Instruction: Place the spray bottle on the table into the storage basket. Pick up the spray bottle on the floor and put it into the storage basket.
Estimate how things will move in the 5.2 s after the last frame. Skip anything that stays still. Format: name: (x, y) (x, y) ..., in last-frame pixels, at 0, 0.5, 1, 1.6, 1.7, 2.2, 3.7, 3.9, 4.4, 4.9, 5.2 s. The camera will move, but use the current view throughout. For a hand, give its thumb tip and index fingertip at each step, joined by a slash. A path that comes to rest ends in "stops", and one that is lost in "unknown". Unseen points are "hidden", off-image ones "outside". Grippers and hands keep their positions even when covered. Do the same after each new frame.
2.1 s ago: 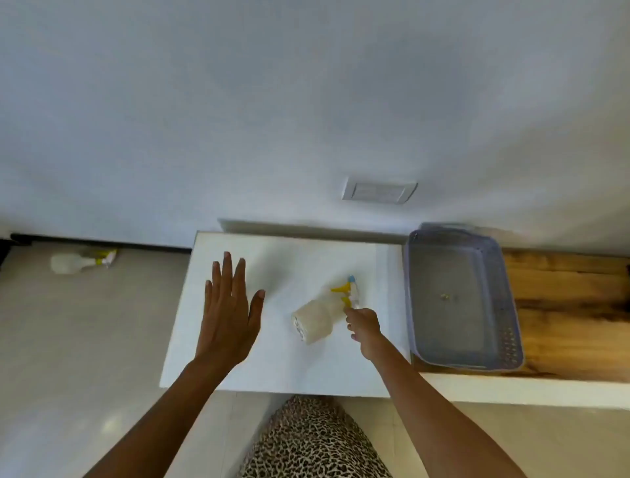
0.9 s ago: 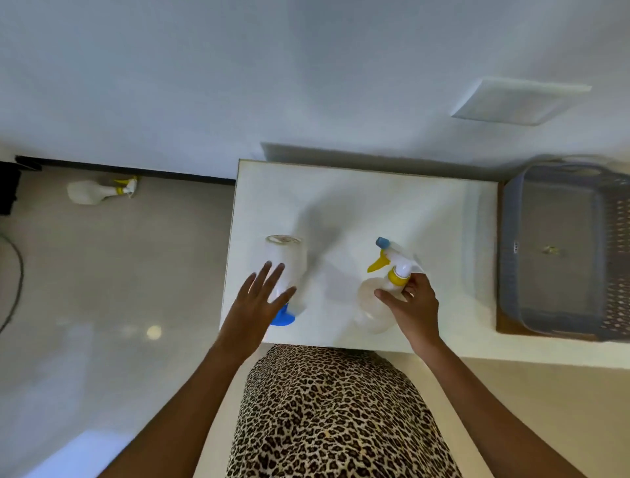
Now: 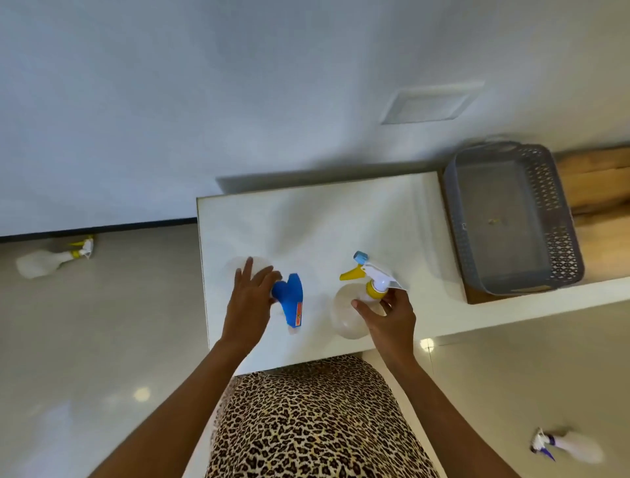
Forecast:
spray bottle with yellow trigger and light blue nozzle: (361, 301) (488, 258) (577, 251) (562, 252) stops
spray bottle with blue head and orange label: (268, 290) (401, 242) (496, 244) (519, 249) (522, 250) (542, 247) (514, 249) (510, 249) stops
left hand: (268, 297)/(276, 274) (410, 252)/(406, 224) (519, 251)/(504, 227) (547, 255)/(528, 232) (552, 255)/(530, 232) (593, 247)/(558, 229) (538, 263)/(513, 240) (541, 263)/(519, 242) (578, 282)/(559, 257) outside outside
right hand: (354, 300)/(379, 281) (487, 260)/(510, 240) (582, 254)/(593, 245) (575, 257)/(581, 247) (579, 260)/(587, 245) outside (552, 246)/(542, 233) (546, 250)/(537, 233) (585, 274)/(586, 242) outside outside

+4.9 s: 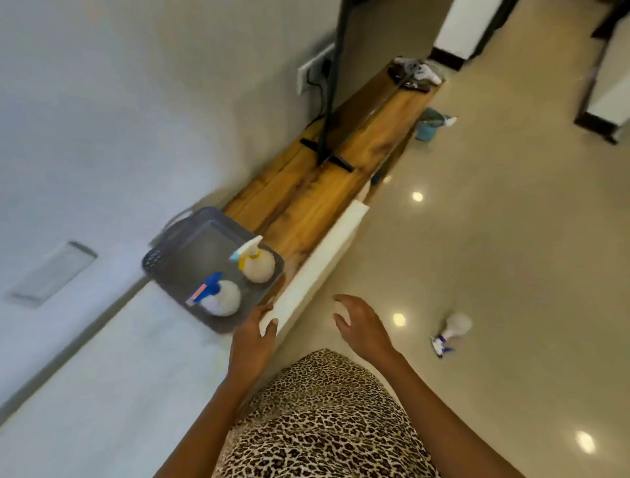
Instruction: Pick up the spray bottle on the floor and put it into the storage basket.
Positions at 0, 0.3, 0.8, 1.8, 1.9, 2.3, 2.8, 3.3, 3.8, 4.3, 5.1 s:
spray bottle with indigo trigger and collar: (452, 331) (452, 331) (452, 331) (462, 325) (465, 320) (478, 269) (454, 220) (320, 241) (217, 206) (217, 230) (222, 240)
left hand: (275, 320)/(273, 307) (396, 296)/(394, 285) (479, 298)/(474, 292) (420, 306)/(419, 303) (427, 303)/(425, 298) (466, 256)/(462, 249) (433, 210)/(439, 200) (295, 226)/(292, 217) (158, 242)/(151, 237) (118, 239)/(120, 234) (123, 253)/(124, 251)
right hand: (335, 313)/(335, 293) (448, 326)/(446, 311) (510, 342)/(505, 338) (452, 328)/(448, 324) (454, 320)/(451, 314) (465, 274)/(468, 263) (455, 214)/(456, 189) (308, 230)/(293, 208) (218, 186)/(212, 178) (216, 217)/(214, 218) (219, 231)/(210, 224)

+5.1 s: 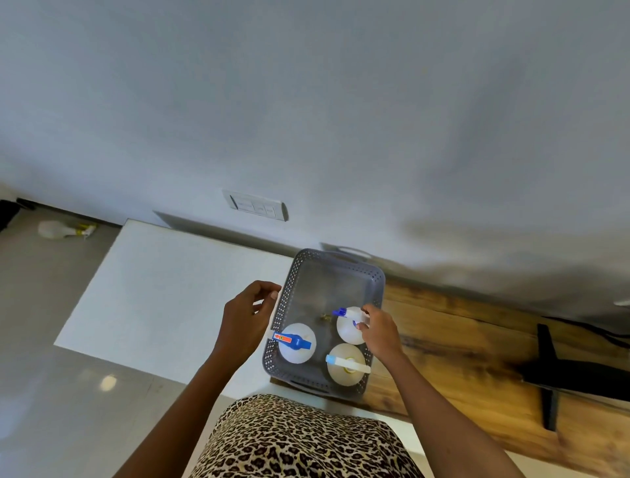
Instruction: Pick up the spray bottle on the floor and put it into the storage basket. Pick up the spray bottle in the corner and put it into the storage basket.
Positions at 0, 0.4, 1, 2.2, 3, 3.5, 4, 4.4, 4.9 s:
spray bottle with yellow trigger and yellow nozzle: (61, 230) (61, 230) (61, 230) (61, 230) (61, 230) (61, 230) (41, 234) outside outside
left hand: (271, 292)/(276, 287) (242, 304)/(248, 297) outside/(12, 363) outside outside (7, 246)/(12, 245) outside/(0, 240) outside outside
right hand: (357, 323)/(362, 306) (333, 313)/(343, 297) (135, 318)/(142, 307) outside outside (67, 238)/(69, 235) (52, 235)/(51, 239) outside outside

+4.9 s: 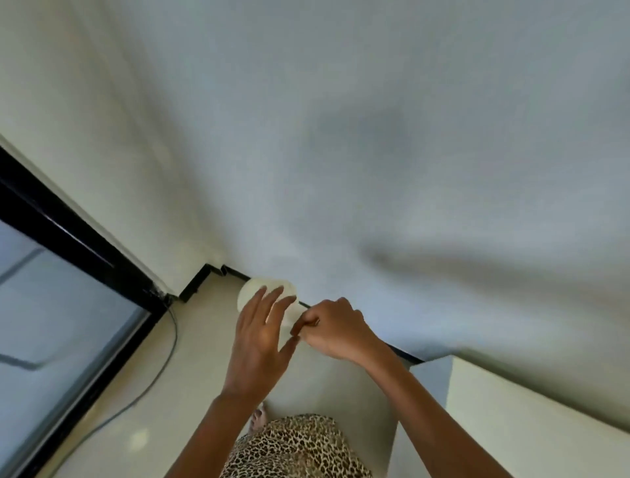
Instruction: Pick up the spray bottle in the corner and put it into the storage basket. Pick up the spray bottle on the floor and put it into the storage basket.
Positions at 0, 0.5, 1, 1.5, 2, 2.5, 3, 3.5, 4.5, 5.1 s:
spray bottle with yellow trigger and yellow nozzle: (275, 305) outside outside outside outside outside outside outside outside outside
left hand: (295, 340)/(291, 303) outside outside outside outside outside outside outside outside unknown
right hand: (304, 326)/(290, 330) outside outside outside outside outside outside outside outside unknown

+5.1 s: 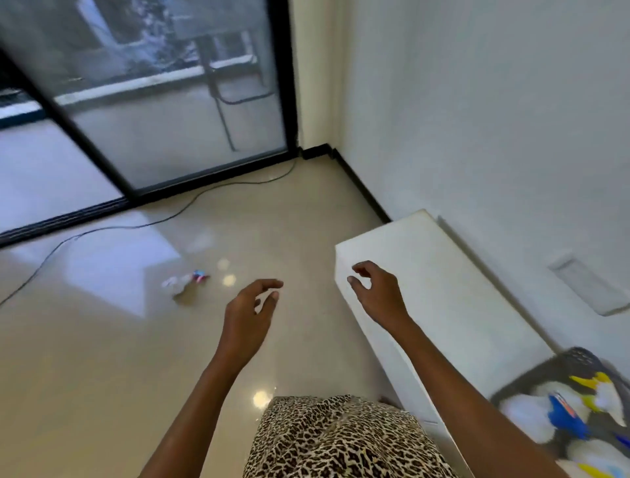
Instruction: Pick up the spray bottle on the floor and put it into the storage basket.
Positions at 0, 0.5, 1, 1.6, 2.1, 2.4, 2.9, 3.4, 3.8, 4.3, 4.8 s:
spray bottle with pink trigger and light blue head: (182, 283) (182, 283) (182, 283) (182, 283) (182, 283) (181, 283) (175, 275) (147, 222) (151, 165) (241, 176) (380, 253)
left hand: (270, 291)/(280, 284) (124, 288)/(130, 278) (87, 222)/(91, 214) (102, 223)/(99, 219) (159, 273)/(153, 270) (176, 289)/(167, 279) (170, 281)/(159, 272) (141, 234)/(134, 219) (148, 190)/(147, 165) (226, 207)/(245, 173) (361, 295)/(386, 260)
right hand: (346, 276)/(348, 269) (195, 255)/(199, 249) (150, 205)/(154, 204) (147, 215)/(153, 216) (183, 261)/(184, 260) (193, 275)/(187, 271) (183, 266)/(179, 262) (167, 197)/(169, 200) (186, 142)/(176, 136) (276, 162)/(280, 159) (433, 244)/(441, 235)

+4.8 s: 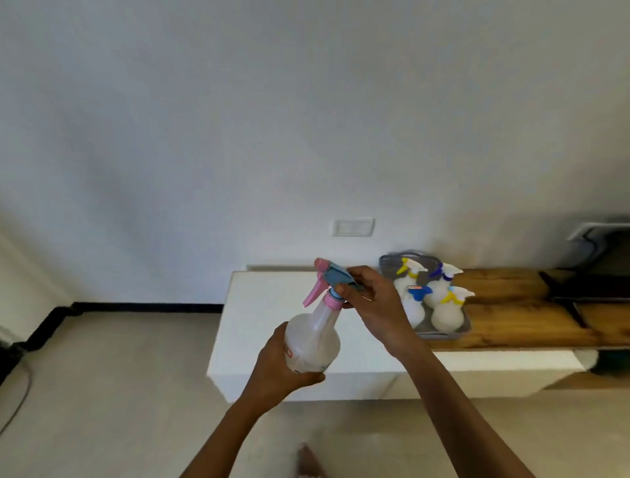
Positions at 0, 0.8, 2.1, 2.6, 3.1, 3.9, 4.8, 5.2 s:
spray bottle with pink trigger and light blue head: (317, 327) (437, 218) (437, 247) (442, 241) (453, 235) hidden hidden hidden
left hand: (331, 371)/(313, 328) (411, 242)/(395, 220) (405, 227)/(397, 224) (406, 230)/(400, 227) (386, 248)/(378, 244) outside unknown
right hand: (338, 284)/(340, 273) (450, 211)/(457, 206) (437, 250)/(436, 247) (434, 245)/(435, 237) (393, 239)/(389, 233) outside unknown

